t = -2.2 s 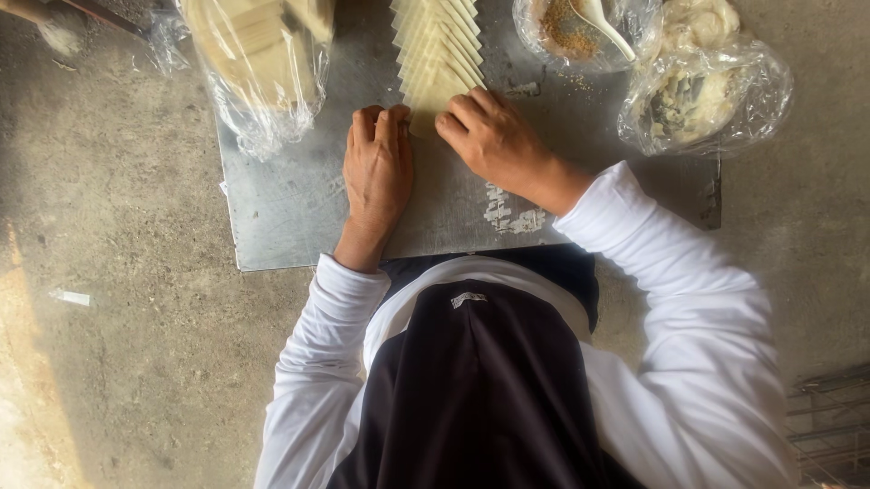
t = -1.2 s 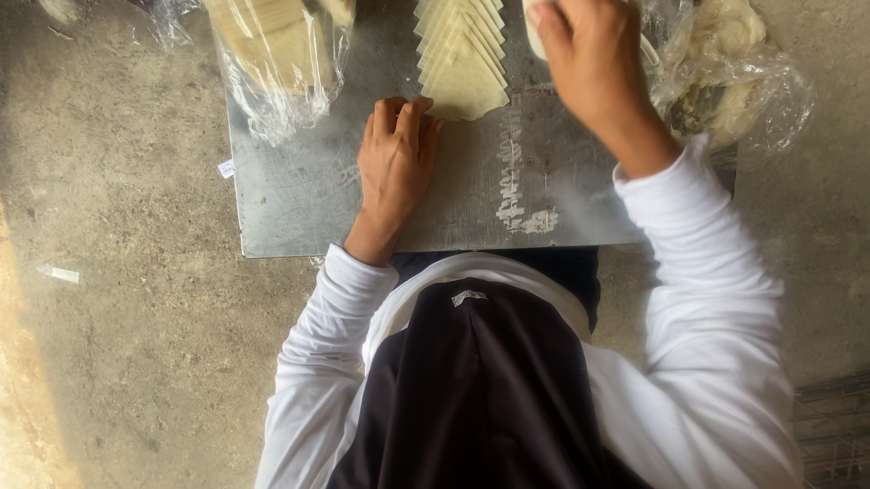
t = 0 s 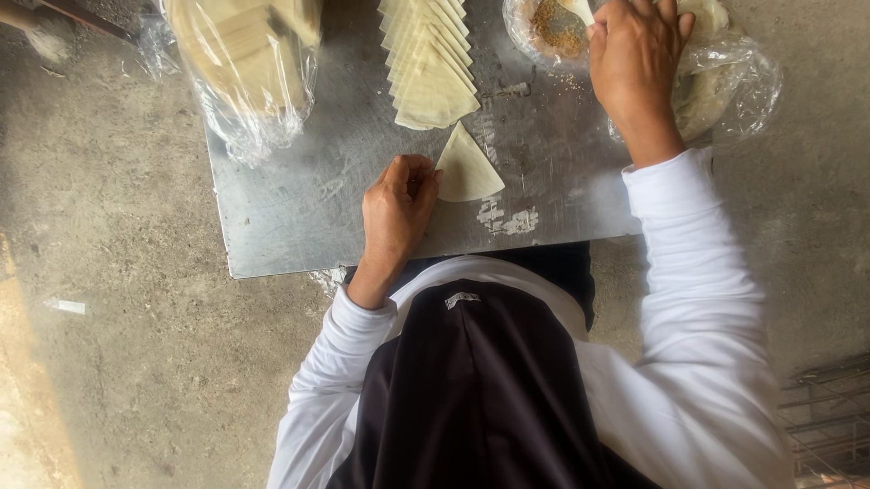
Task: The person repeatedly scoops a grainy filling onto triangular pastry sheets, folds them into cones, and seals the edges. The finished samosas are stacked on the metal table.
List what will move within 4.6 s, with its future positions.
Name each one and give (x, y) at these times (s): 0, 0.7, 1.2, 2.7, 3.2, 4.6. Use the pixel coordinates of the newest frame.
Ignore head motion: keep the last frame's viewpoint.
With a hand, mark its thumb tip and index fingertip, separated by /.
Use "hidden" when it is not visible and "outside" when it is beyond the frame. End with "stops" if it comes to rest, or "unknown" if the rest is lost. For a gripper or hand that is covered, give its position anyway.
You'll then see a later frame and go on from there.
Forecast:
white plastic soup spoon: (582, 9) (570, 29) (516, 138) (590, 38) (577, 34) (577, 34)
left hand: (437, 172)/(424, 166) (436, 175)/(427, 170) (430, 179)/(420, 172) (431, 178)/(426, 170) (438, 184)/(433, 172) (457, 199)/(456, 178)
right hand: (599, 30)/(605, 29) (597, 43)/(595, 50) (547, 144)/(549, 149) (635, 64)/(628, 61) (503, 187)/(503, 170) (475, 191)/(465, 176)

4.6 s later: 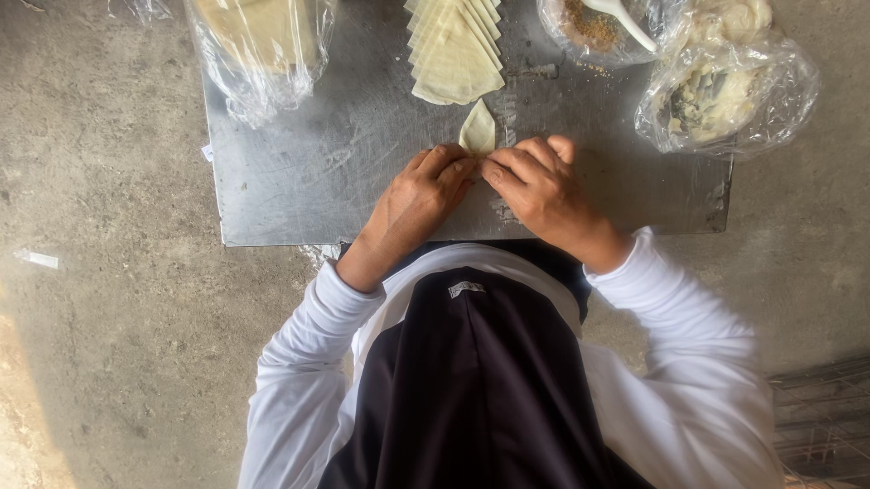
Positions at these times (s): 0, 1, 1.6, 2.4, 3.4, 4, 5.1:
triangular pastry sheet: (477, 140) (478, 137) (480, 136) (478, 128) (478, 120) (474, 142) hidden
left hand: (469, 183)/(470, 161) (464, 146)/(461, 136) (462, 152)/(455, 144) (467, 143)/(456, 136) (462, 128)/(460, 115) (459, 152)/(457, 136) (424, 104)/(398, 102)
right hand: (489, 177)/(481, 159) (486, 149)/(484, 143) (479, 163)/(481, 143) (480, 145)/(484, 136) (491, 128)/(490, 115) (486, 165)/(486, 134) (695, 229)/(699, 219)

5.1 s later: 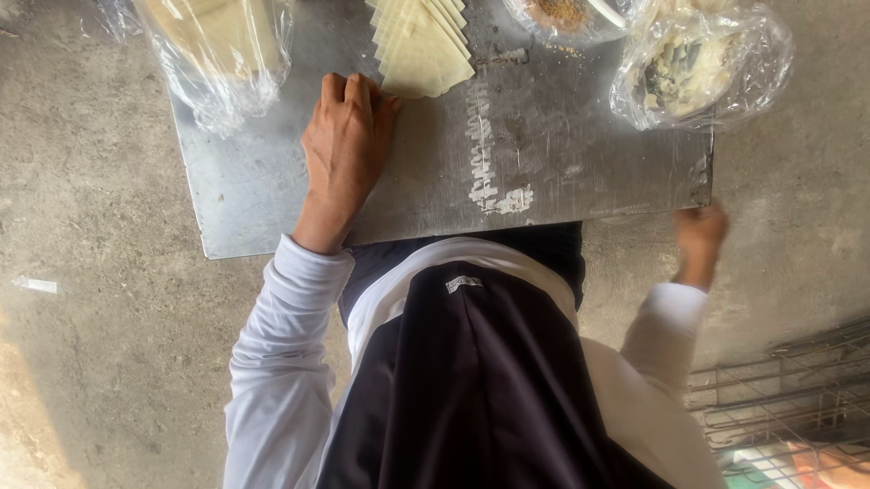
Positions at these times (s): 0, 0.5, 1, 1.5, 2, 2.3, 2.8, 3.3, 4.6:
triangular pastry sheet: (426, 64) (426, 64) (426, 64) (419, 42) outside (446, 123) (447, 141) stops
white plastic soup spoon: (602, 7) (602, 7) (602, 7) (602, 7) (602, 7) (602, 7) (602, 7) outside (589, 30)
left hand: (395, 99)/(369, 100) (396, 88)/(372, 84) (401, 77)/(380, 84) (395, 74)/(386, 73) (403, 90)/(393, 74) (406, 129)/(401, 118) (419, 161)/(403, 139) (417, 159)/(403, 146) (415, 155)/(404, 145)
right hand: (686, 205)/(690, 194) (751, 163)/(754, 151) (481, 133)/(493, 95) (438, 33)/(443, 39) outside (437, 162)/(434, 145) (551, 52)/(552, 41) (592, 16)/outside (637, 50)/(626, 46)

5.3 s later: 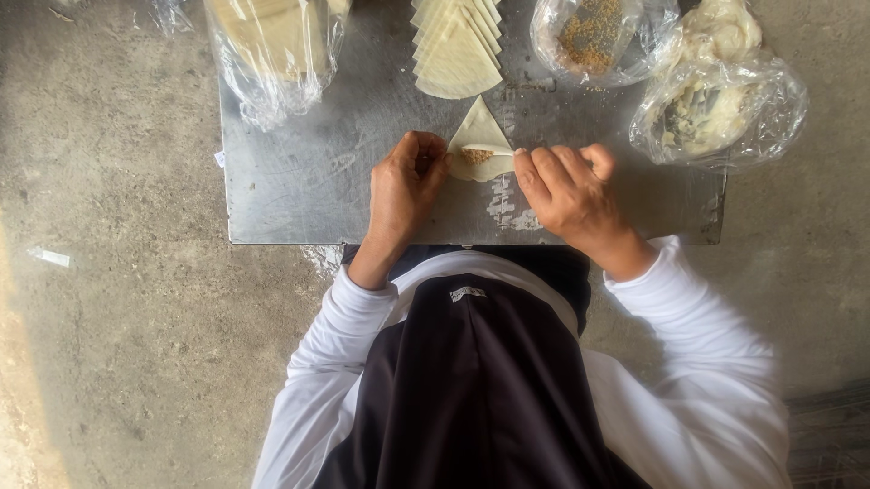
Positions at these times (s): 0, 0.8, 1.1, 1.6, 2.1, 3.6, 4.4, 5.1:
white plastic soup spoon: (495, 149) (509, 148) (534, 132) (616, 34) stops
left hand: (448, 156)/(438, 147) (448, 156)/(440, 147) (448, 157)/(440, 150) (455, 161)/(450, 147) (465, 166)/(459, 149) (476, 193)/(472, 158) (467, 160)/(464, 153) (470, 161)/(462, 153)
right hand: (521, 167)/(519, 152) (532, 161)/(530, 154) (559, 141)/(564, 132) (572, 112)/(562, 97) (509, 163)/(501, 150) (490, 168)/(482, 154) (488, 168)/(484, 158) (477, 172)/(487, 163)

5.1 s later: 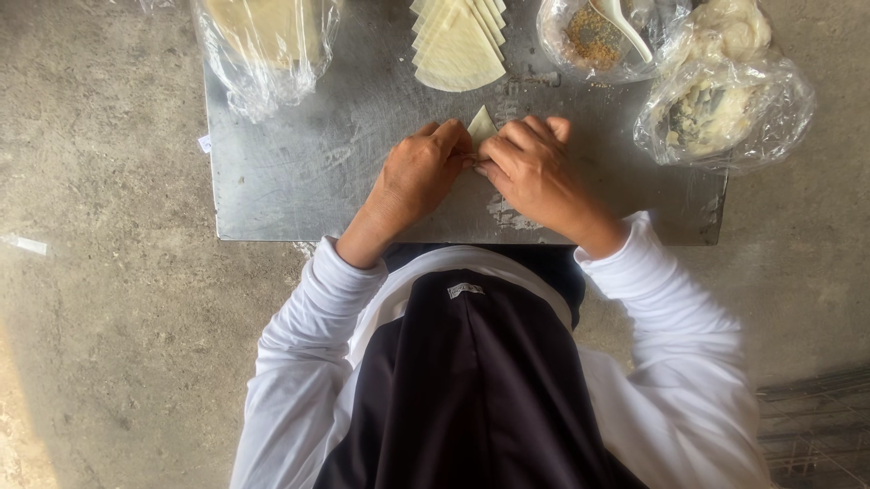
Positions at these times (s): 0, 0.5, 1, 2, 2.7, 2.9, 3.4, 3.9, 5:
triangular pastry sheet: (478, 140) (478, 138) (480, 135) (479, 126) (485, 135) (510, 133) hidden hidden hidden
left hand: (468, 158)/(459, 149) (467, 151)/(461, 142) (463, 140)/(459, 135) (462, 135)/(463, 119) (459, 142)/(468, 120) (474, 142)/(468, 116) (433, 94)/(411, 91) (423, 77)/(406, 73) (435, 103)/(433, 84)
right hand: (475, 169)/(486, 161) (479, 162)/(483, 149) (485, 157)/(486, 144) (492, 138)/(491, 126) (485, 150)/(488, 111) (525, 144)/(530, 128) (672, 233)/(678, 228) (802, 209)/(814, 197) unknown

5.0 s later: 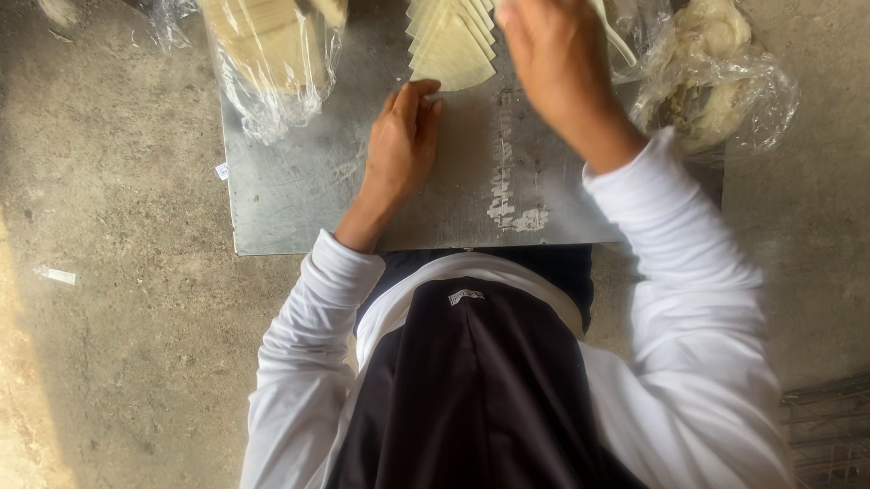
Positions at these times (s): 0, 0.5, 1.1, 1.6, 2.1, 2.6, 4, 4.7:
white plastic soup spoon: (616, 39) (616, 39) (606, 31) (601, 61) (606, 51) (607, 59) stops
left hand: (434, 107)/(432, 90) (458, 145)/(443, 117) (519, 78)/(496, 50) (568, 18)/(554, 10) (542, 67)/(519, 39) (447, 153)/(421, 147) (445, 151)/(436, 149) (444, 150)/(437, 140)

